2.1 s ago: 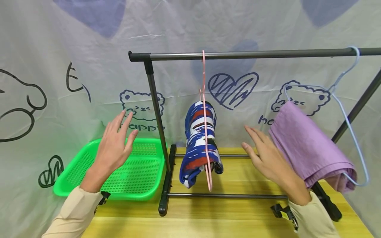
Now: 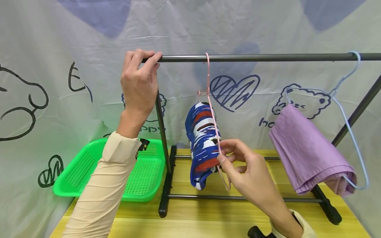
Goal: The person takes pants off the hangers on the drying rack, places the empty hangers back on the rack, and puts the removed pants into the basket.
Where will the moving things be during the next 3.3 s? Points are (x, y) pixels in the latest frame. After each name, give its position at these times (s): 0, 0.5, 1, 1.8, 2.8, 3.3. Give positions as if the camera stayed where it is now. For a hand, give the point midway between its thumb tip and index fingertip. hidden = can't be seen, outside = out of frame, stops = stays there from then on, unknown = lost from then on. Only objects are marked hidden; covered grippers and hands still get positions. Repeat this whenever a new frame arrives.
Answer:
blue, white and red patterned pants: (203, 143) (203, 143) (210, 142) (214, 137) (219, 129) (230, 119)
pink wire hanger: (211, 108) (210, 97) (213, 95) (216, 92) (223, 84) (244, 72)
right hand: (215, 150) (238, 143) (253, 133) (260, 124) (271, 113) (289, 109)

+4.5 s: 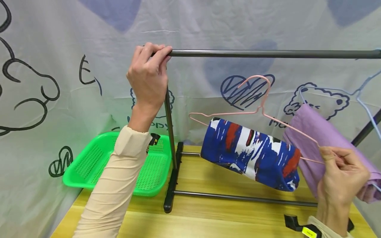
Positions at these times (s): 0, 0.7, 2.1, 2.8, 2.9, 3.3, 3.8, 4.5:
blue, white and red patterned pants: (251, 153) (240, 160) (237, 162) (236, 164) (235, 166) (232, 167) (231, 172) (229, 173)
pink wire hanger: (260, 113) (246, 123) (241, 124) (239, 126) (236, 127) (232, 129) (224, 135) (219, 137)
left hand: (171, 52) (172, 52) (174, 116) (184, 144) (186, 147) (196, 153) (201, 154) (201, 161)
right hand: (314, 145) (299, 149) (297, 149) (296, 149) (296, 150) (292, 150) (286, 151) (280, 151)

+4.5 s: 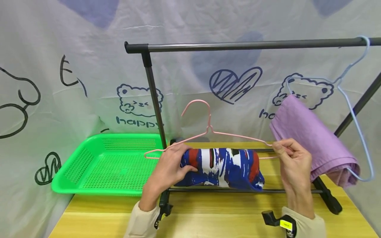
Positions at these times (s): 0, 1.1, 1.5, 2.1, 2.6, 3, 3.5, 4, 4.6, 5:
blue, white and red patterned pants: (221, 168) (219, 168) (216, 168) (221, 166) (227, 166) (224, 165) (216, 162) (197, 159) (184, 154) (185, 154)
pink wire hanger: (210, 133) (213, 131) (210, 130) (206, 131) (199, 135) (195, 135) (209, 131) (234, 124) (251, 94) (257, 77)
left hand: (194, 158) (194, 157) (193, 158) (197, 157) (201, 156) (200, 156) (190, 154) (172, 151) (161, 148) (161, 148)
right hand: (269, 142) (259, 143) (256, 145) (255, 146) (253, 146) (246, 144) (256, 145) (282, 147) (297, 135) (299, 125)

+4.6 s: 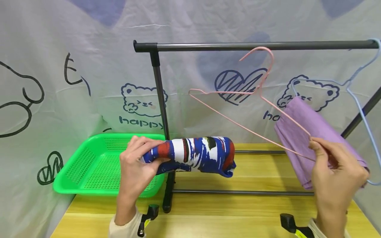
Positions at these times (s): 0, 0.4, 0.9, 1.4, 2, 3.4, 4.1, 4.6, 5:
blue, white and red patterned pants: (190, 155) (191, 155) (192, 154) (195, 156) (199, 159) (204, 169) (203, 173) (199, 178) (199, 176)
pink wire hanger: (258, 95) (264, 78) (257, 85) stops
left hand: (167, 149) (167, 149) (168, 148) (171, 149) (176, 151) (185, 157) (185, 162) (179, 174) (177, 172)
right hand: (306, 137) (308, 126) (298, 131) (294, 134) (295, 135) (214, 162) (212, 166) (208, 167) (208, 169)

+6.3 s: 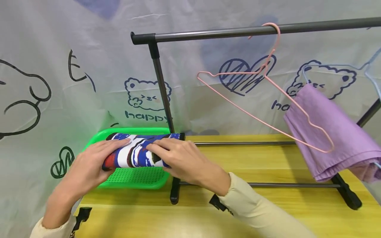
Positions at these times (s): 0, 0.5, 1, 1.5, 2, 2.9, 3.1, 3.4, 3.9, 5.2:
blue, white and red patterned pants: (139, 151) (127, 151) (124, 150) (126, 150) (129, 160) (130, 166) (131, 166) (131, 166) (135, 168) (135, 168)
left hand: (125, 154) (114, 154) (113, 152) (119, 152) (119, 164) (122, 164) (123, 164) (124, 164) (128, 162) (160, 104)
right hand: (155, 156) (140, 155) (136, 152) (136, 150) (138, 161) (140, 169) (140, 170) (141, 170) (151, 164) (223, 139)

